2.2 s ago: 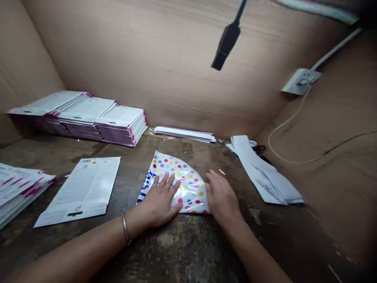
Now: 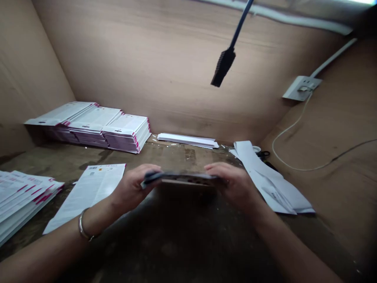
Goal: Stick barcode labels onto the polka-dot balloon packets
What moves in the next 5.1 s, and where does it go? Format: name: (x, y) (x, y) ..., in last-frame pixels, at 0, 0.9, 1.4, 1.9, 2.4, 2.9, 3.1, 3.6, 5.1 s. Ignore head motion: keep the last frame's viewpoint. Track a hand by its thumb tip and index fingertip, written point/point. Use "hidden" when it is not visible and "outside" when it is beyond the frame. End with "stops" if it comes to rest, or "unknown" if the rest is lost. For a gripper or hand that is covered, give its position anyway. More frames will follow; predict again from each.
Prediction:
polka-dot foil balloon: (181, 178) (179, 201) (178, 202) (183, 200) (180, 202) (178, 208) (172, 215) (173, 209) (172, 200)
left hand: (159, 182)/(162, 180) (145, 201)/(144, 201) (141, 200)/(148, 194) (172, 209)/(173, 189) (171, 209)/(173, 188) (165, 219)/(174, 206) (157, 219)/(167, 217) (153, 218)/(156, 223) (168, 230)/(174, 202)
right hand: (209, 174)/(204, 174) (195, 207)/(200, 218) (194, 204)/(197, 210) (183, 216)/(177, 199) (182, 190)/(182, 183) (180, 193)/(180, 200) (188, 216)/(181, 195) (181, 222)/(175, 221) (189, 213)/(177, 200)

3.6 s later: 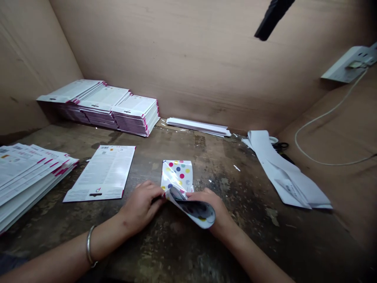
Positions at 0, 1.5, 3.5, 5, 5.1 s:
polka-dot foil balloon: (183, 193) (181, 183) (205, 192) (219, 200) (209, 201)
white packet with pink edges: (15, 167) (15, 167) (30, 183) (181, 198) (178, 197)
left hand: (163, 199)/(165, 203) (177, 210)/(183, 186) outside/(12, 127) (178, 226)/(180, 180) (177, 229)/(180, 179)
right hand: (190, 205)/(184, 203) (198, 198)/(186, 184) (207, 191)/(208, 181) (225, 193)/(219, 188) (217, 193)/(213, 189)

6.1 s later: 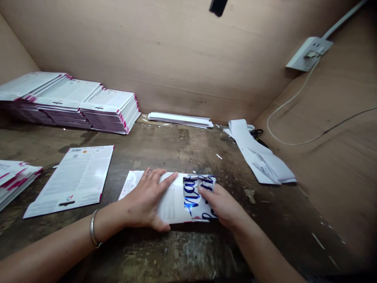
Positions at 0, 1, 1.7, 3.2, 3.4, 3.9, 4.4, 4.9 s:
polka-dot foil balloon: (197, 197) (182, 208) hidden hidden hidden hidden hidden hidden
white packet with pink edges: (166, 197) (160, 206) (161, 198) (163, 186) stops
left hand: (165, 230)/(176, 175) (151, 242)/(177, 184) (143, 215)/(168, 203) (149, 209)/(156, 193) stops
right hand: (196, 186)/(192, 187) (191, 199)/(187, 202) (189, 212)/(181, 197) (161, 213)/(155, 219) (166, 210)/(156, 213) (162, 211)/(154, 217) (156, 202)/(154, 206) (166, 197)/(165, 201)

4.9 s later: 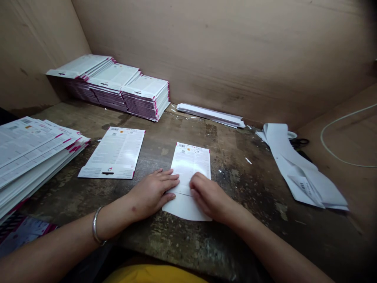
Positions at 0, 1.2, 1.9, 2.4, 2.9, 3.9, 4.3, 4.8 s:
right hand: (194, 189)/(192, 193) (192, 203)/(186, 208) (180, 192)/(172, 189) (185, 195)/(184, 197) (191, 191)/(189, 192) (183, 191)/(186, 192) (187, 191)/(189, 192) (197, 193)/(196, 197)

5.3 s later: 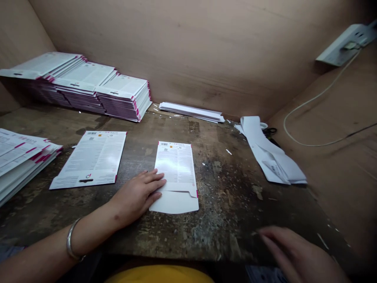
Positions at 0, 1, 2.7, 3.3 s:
left hand: (159, 193)/(167, 181) (167, 207)/(175, 204) (178, 190)/(170, 168) (180, 196)/(171, 181)

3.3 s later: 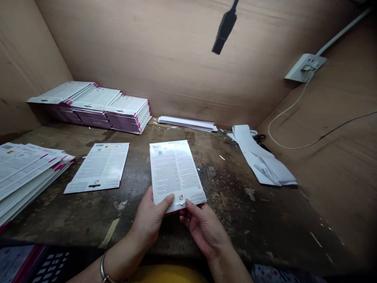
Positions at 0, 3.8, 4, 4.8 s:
white packet with pink edges: (176, 175) (190, 160) stops
strip of barcode labels: (260, 157) (265, 156) (265, 155) (275, 172)
right hand: (186, 198)/(185, 193) (279, 170)/(279, 168) (275, 171)/(274, 171) (304, 179)/(291, 177)

